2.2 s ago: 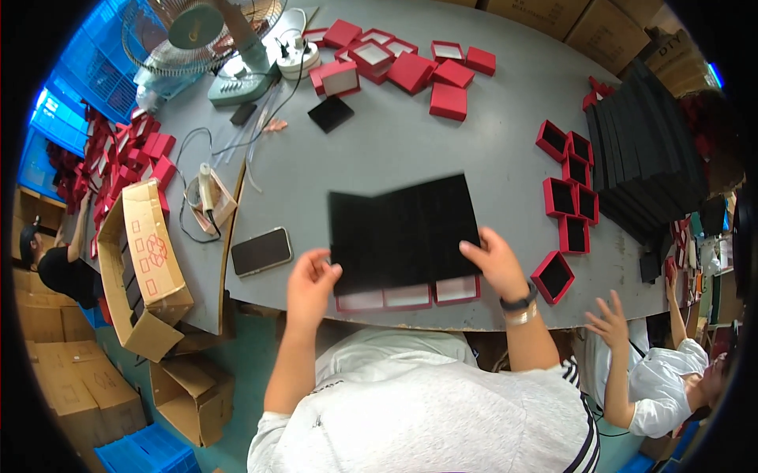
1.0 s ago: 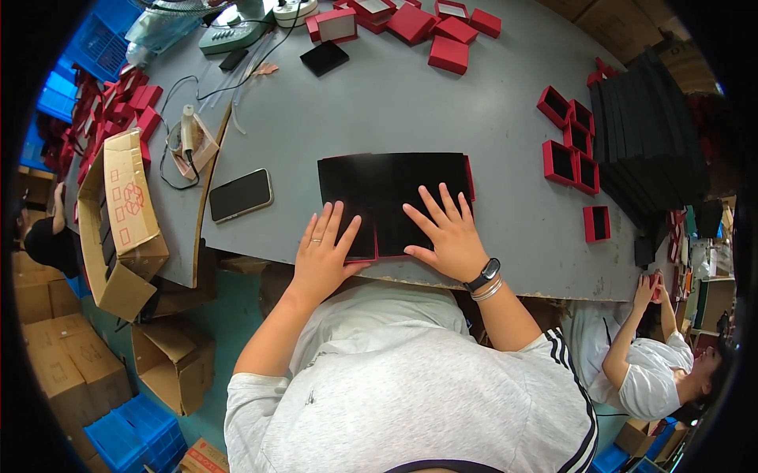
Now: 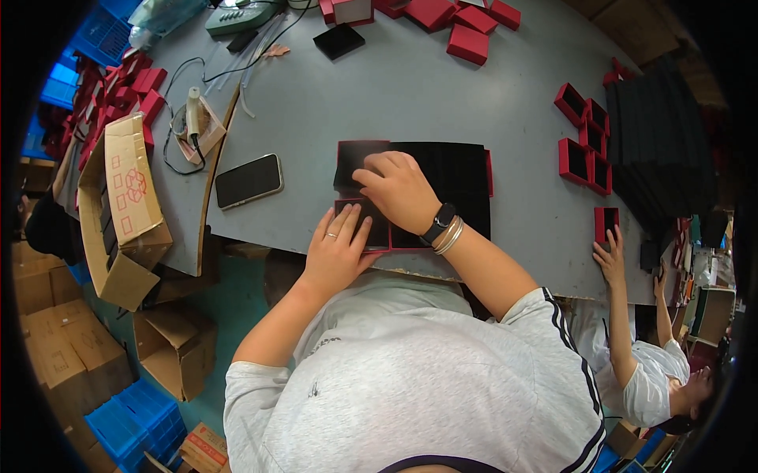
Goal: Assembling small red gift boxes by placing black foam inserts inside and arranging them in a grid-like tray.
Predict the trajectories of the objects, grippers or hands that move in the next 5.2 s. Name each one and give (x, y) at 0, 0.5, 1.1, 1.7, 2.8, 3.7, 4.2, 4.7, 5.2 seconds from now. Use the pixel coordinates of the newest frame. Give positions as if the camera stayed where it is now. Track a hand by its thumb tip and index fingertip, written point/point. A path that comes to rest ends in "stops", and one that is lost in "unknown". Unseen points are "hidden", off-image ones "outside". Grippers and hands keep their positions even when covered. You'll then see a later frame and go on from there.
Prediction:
black foam sheet: (420, 189) (427, 183) (425, 182) (425, 182) (442, 187) (444, 198) stops
small red box: (362, 226) (364, 223) (363, 223) (360, 221) (363, 222) (365, 219) (381, 219) stops
small red box: (361, 163) (361, 163) (361, 163) (361, 163) (365, 157) (382, 164) stops
left hand: (375, 252)/(367, 219) (373, 250)/(359, 206) (359, 252)/(351, 208) (359, 242)/(354, 203) (358, 190)/(350, 128) (367, 221)/(351, 166) (403, 232)/(403, 183) (441, 228)/(428, 172) (436, 224)/(414, 171)
right hand: (369, 191)/(359, 172) (383, 185)/(370, 172) (384, 248)/(377, 219) (375, 239)/(375, 204) (384, 182)/(383, 166) (424, 175)/(420, 144) (463, 150)/(464, 130) (483, 184)/(494, 165) (469, 178)/(482, 152)

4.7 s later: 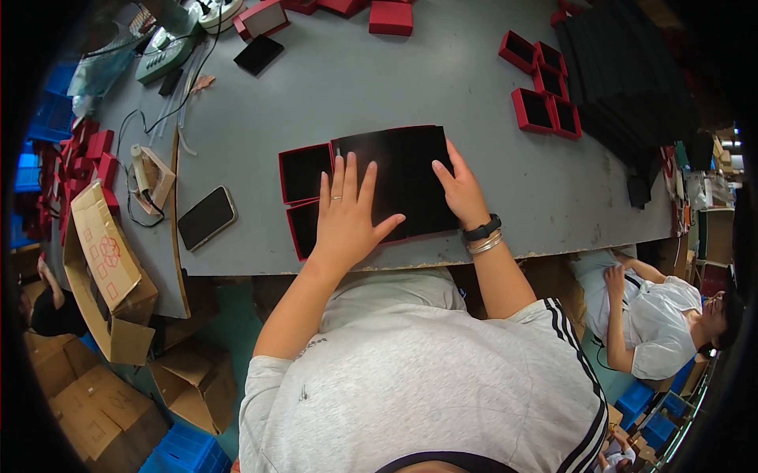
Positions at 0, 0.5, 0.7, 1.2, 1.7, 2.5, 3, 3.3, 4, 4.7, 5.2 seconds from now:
black foam sheet: (397, 182) (394, 181) (396, 181) (394, 180) (389, 178) (404, 171) (436, 173) stops
small red box: (361, 157) (361, 157) (361, 157) (355, 159) (349, 160) (337, 156) stops
small red box: (431, 209) (429, 205) (430, 205) (430, 202) (429, 204) (429, 207) (445, 197) stops
small red box: (419, 153) (407, 147) (407, 148) (406, 146) (400, 140) (392, 148) (412, 150) stops
left hand: (399, 216)/(371, 163) (394, 212)/(358, 165) (392, 211)/(356, 165) (397, 203)/(375, 151) (400, 205)/(382, 155) (394, 202)/(359, 154) (360, 201)/(358, 166) (361, 204)/(356, 165) unknown
right hand: (435, 159)/(445, 135) (420, 156)/(427, 126) (419, 154)/(427, 126) (425, 156)/(431, 133) (418, 168)/(408, 142) (417, 187)/(392, 177) (376, 233)/(366, 204) (375, 238)/(369, 206) (375, 236)/(371, 209) (375, 236)/(374, 214) (378, 240)/(366, 214)

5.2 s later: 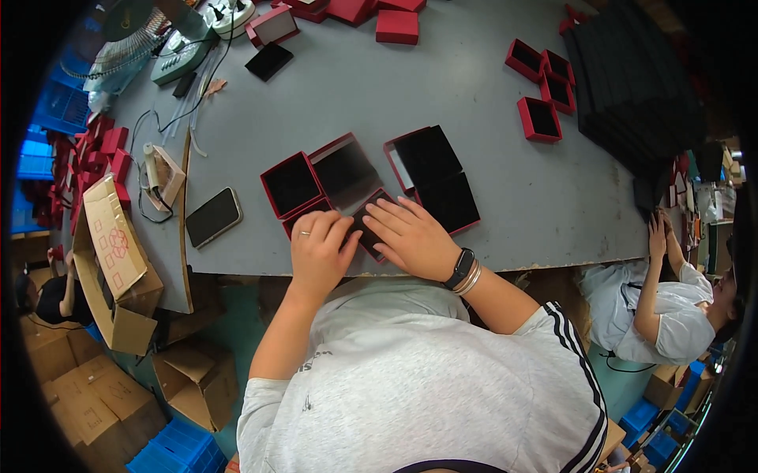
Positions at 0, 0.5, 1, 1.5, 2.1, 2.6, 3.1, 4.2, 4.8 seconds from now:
black foam square: (378, 226) (376, 225) (374, 225) (373, 233) (366, 229) (369, 226) (373, 226) (374, 218) (390, 216)
left hand: (355, 231)/(349, 213) (359, 236)/(354, 221) (365, 256)/(372, 239) (365, 252)/(367, 243) (384, 256)/(352, 208) (374, 257)/(354, 207) (370, 258)/(354, 208) (352, 251)/(342, 204) (344, 198)/(320, 159)
right hand: (378, 245)/(368, 219) (388, 234)/(377, 206) (401, 223)/(389, 200) (398, 223)/(394, 209) (390, 239)/(381, 212) (397, 254)/(392, 225) (399, 262)/(397, 242) (367, 251)/(364, 243) (396, 247)/(386, 238)

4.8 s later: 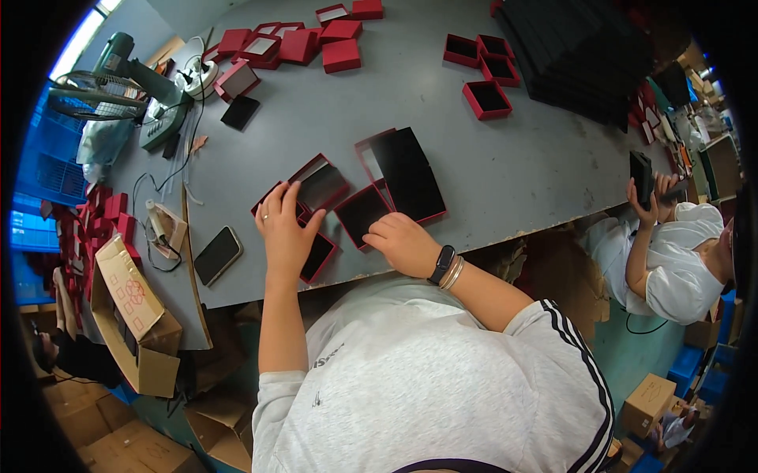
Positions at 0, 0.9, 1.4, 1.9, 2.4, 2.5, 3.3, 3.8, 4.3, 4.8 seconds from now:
small red box: (364, 216) (378, 239) stops
small red box: (320, 182) (326, 210) (337, 205) stops
black foam square: (321, 186) (325, 207) (335, 169) (331, 198) stops
black foam square: (364, 216) (379, 238) stops
left hand: (324, 213)/(296, 184) (319, 226)/(293, 198) (332, 236)/(306, 184) stops
right hand: (380, 247)/(370, 241) (348, 203)/(331, 191) (363, 184)/(348, 167) (362, 208)/(344, 200) (370, 211)/(353, 204) (370, 213)/(354, 205) (337, 240)/(325, 201) (347, 241)/(331, 214) (341, 261)/(334, 226) (333, 245)/(336, 197)

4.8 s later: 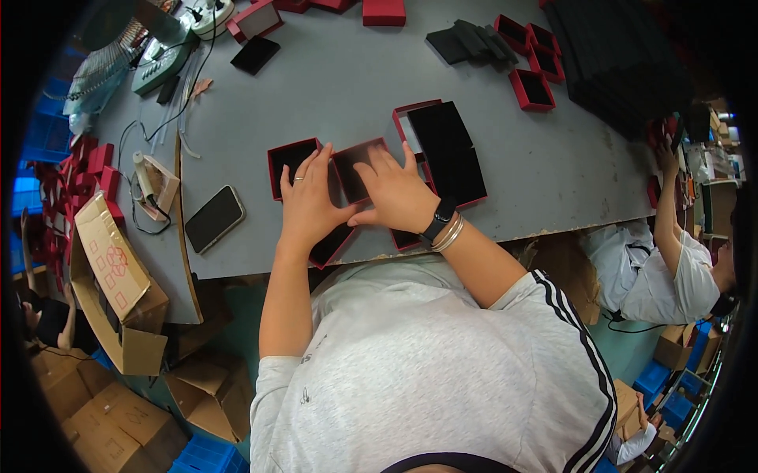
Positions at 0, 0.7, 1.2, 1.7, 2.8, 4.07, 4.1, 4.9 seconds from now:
small red box: (361, 171) (370, 145) stops
small red box: (456, 180) (447, 187) (447, 184) (447, 183) (449, 181) (452, 199) stops
small red box: (420, 128) (422, 126) (419, 128) (416, 133) (410, 129) (407, 148) stops
black foam square: (361, 173) (360, 148) stops
black foam square: hidden hidden (421, 131) (414, 140) (409, 137) (410, 143) stops
left hand: (354, 208)/(329, 146) (424, 159)/(412, 106) (421, 148)/(401, 104) (409, 139)/(392, 109) (411, 163)/(412, 121) (406, 173)/(406, 110) (405, 174)/(405, 111) (398, 178)/(393, 111)
right hand: (353, 220)/(362, 166) (447, 165)/(452, 136) (441, 169)/(449, 146) (444, 170)/(455, 166) (443, 200)/(443, 184) (434, 165)/(427, 142) (432, 165)/(423, 143) (420, 179)/(409, 163)

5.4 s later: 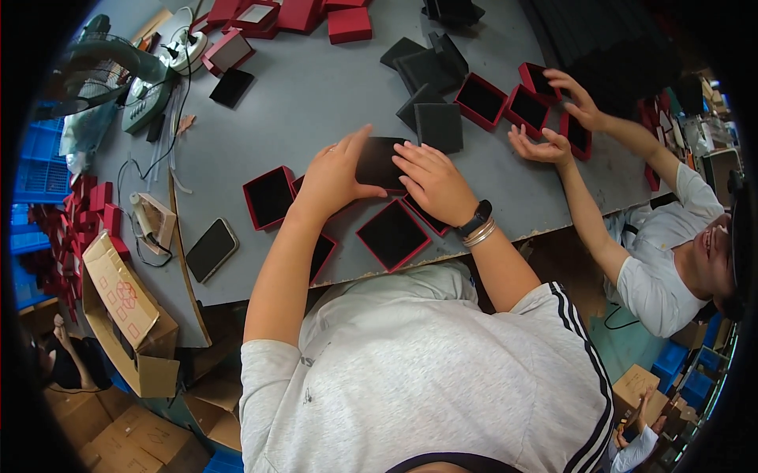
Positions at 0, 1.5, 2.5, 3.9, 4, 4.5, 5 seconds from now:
small red box: (319, 253) (319, 253) (304, 251) (317, 255) (316, 256) (313, 259) (311, 267)
small red box: (270, 197) (270, 197) (270, 197) (294, 205) (297, 203) (291, 206) (292, 216)
small red box: (394, 234) (394, 234) (394, 234) (375, 242) (373, 244) (365, 241) (362, 252)
small red box: (308, 189) (308, 189) (308, 189) (335, 195) (339, 197) (343, 200) (361, 212)
small red box: (430, 213) (430, 213) (430, 213) (414, 221) (409, 224) (411, 220) (407, 238)
small red box: (380, 167) (380, 156) (381, 152) (395, 161) (398, 161) (398, 162) (389, 179)
black foam square: (319, 189) (319, 189) (319, 189) (338, 191) (341, 193) (343, 197) (356, 208)
black foam square: (394, 234) (394, 234) (394, 234) (375, 242) (373, 244) (365, 241) (362, 252)
black foam square: (380, 162) (380, 156) (381, 152) (395, 161) (398, 161) (398, 162) (389, 179)
left hand: (383, 196)/(369, 132) (358, 180)/(359, 174) (299, 241)/(282, 215) (360, 229)/(336, 200) (358, 225)/(340, 202) (345, 221)/(333, 220) (341, 231)/(332, 227)
right hand: (404, 179)/(395, 158) (391, 170)/(396, 162) (391, 184)/(384, 171) (408, 216)/(393, 184) (399, 217)/(382, 187) (410, 196)/(400, 186) (389, 214)/(383, 210)

